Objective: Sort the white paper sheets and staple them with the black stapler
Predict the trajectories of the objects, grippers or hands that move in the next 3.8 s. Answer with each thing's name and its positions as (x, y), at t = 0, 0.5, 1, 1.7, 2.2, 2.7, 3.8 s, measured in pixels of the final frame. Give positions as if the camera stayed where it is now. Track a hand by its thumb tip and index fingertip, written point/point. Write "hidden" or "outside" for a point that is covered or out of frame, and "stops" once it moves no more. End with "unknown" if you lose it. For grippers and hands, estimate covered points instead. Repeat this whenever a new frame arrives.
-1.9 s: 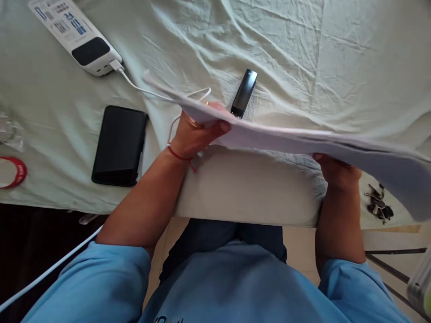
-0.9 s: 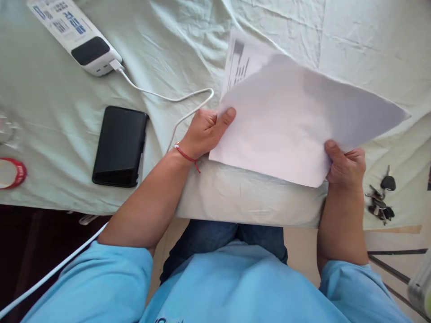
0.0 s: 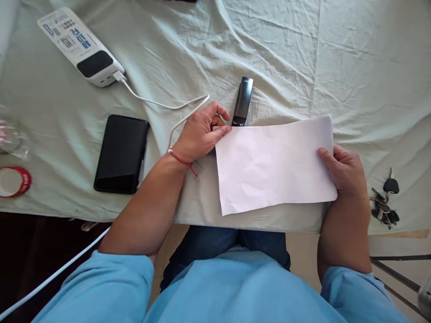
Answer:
stack of white paper sheets: (276, 166) (280, 166) (289, 162) (290, 171) (299, 184) (289, 117) (287, 120)
left hand: (233, 133)/(227, 124) (227, 126)/(224, 115) (224, 120)/(231, 105) (228, 122)/(246, 110) (228, 124)/(246, 113) unknown
right hand: (314, 149)/(313, 150) (318, 151)/(321, 149) (329, 151)/(331, 147) (328, 164)/(331, 159) (337, 172)/(340, 169) (343, 136)/(346, 143) (339, 136)/(339, 142)

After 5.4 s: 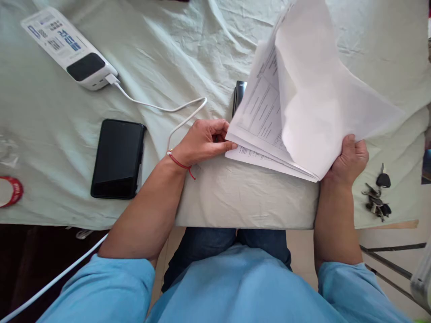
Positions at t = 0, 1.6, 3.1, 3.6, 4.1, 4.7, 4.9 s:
stack of white paper sheets: (300, 108) (282, 155) (275, 175) (291, 106) (297, 147) (279, 153) (283, 159)
left hand: (240, 145)/(229, 142) (242, 139)/(239, 126) (240, 145)/(236, 145) (243, 139)/(239, 127) (237, 140)/(228, 139) (235, 124)/(226, 126) (233, 128)/(229, 124)
right hand: (351, 131)/(344, 137) (376, 149)/(362, 141) (314, 160)/(318, 153) (308, 152)/(323, 142) (334, 157)/(344, 132) (316, 153)/(322, 150) (318, 155)/(323, 151)

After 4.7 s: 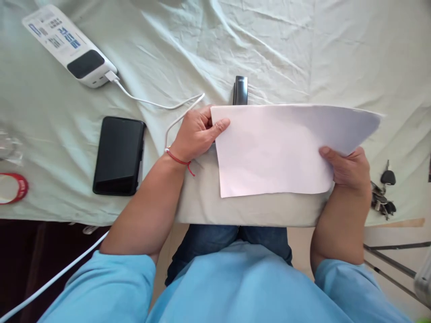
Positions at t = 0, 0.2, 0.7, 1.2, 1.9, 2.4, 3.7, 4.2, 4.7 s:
stack of white paper sheets: (279, 150) (284, 156) (286, 163) (281, 163) (283, 162) (284, 164) (283, 148) (289, 149) (289, 164)
left hand: (235, 120)/(226, 123) (233, 125)/(229, 121) (230, 131)/(231, 131) (229, 132)/(230, 133) (229, 122)/(229, 110) (232, 121)/(234, 108) (218, 100)/(219, 122) (240, 117)/(222, 129) (238, 136)/(233, 99)
right hand: (318, 150)/(324, 147) (320, 152)/(325, 148) (316, 156)/(321, 153) (321, 142)/(322, 145) (326, 146)/(327, 146) (323, 145)/(325, 144) (336, 134)/(335, 138) unknown

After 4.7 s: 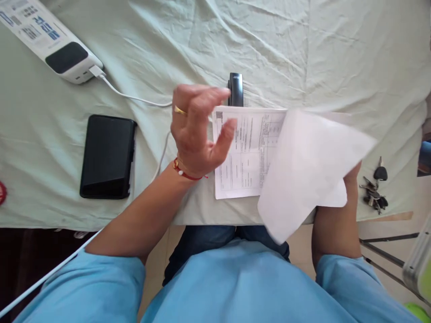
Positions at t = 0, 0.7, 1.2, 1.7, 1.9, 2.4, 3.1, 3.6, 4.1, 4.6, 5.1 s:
stack of white paper sheets: (286, 163) (287, 184) (289, 176) (286, 131) (280, 117) (278, 122) (281, 118) (280, 118) (279, 122) (280, 134) (276, 137)
left hand: (235, 136)/(229, 97) (269, 204)/(303, 154) (248, 148)/(246, 118) (235, 120)/(218, 127) (227, 107)/(209, 124) (234, 115)/(210, 133) (239, 125)/(216, 134) (233, 111)/(203, 132) (235, 123)/(217, 129) (229, 110)/(216, 129) (227, 105)/(218, 126)

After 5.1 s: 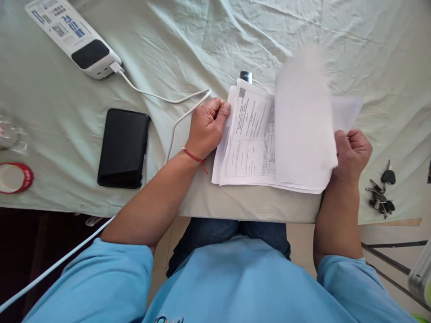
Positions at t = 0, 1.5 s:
stack of white paper sheets: (283, 135) (274, 144)
right hand: (335, 128)/(339, 139) (330, 148)/(334, 149)

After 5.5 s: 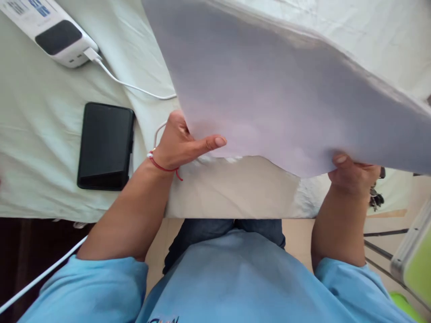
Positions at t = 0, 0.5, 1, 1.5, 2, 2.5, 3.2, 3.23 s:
stack of white paper sheets: (283, 99) (286, 122) (277, 157) (274, 168) (278, 158) (279, 161) (284, 176) (284, 177)
black stapler: hidden hidden (242, 88) (242, 88) (242, 88) (244, 88) (244, 110) (244, 110)
left hand: (225, 147)/(221, 127) (223, 116)/(212, 134) unknown
right hand: (328, 158)/(354, 124) (325, 142)/(338, 135) (311, 155)/(314, 152) (314, 154)/(313, 158) (321, 143)/(319, 147) (321, 146)/(321, 149) (323, 159)/(323, 163) (322, 159)/(322, 163)

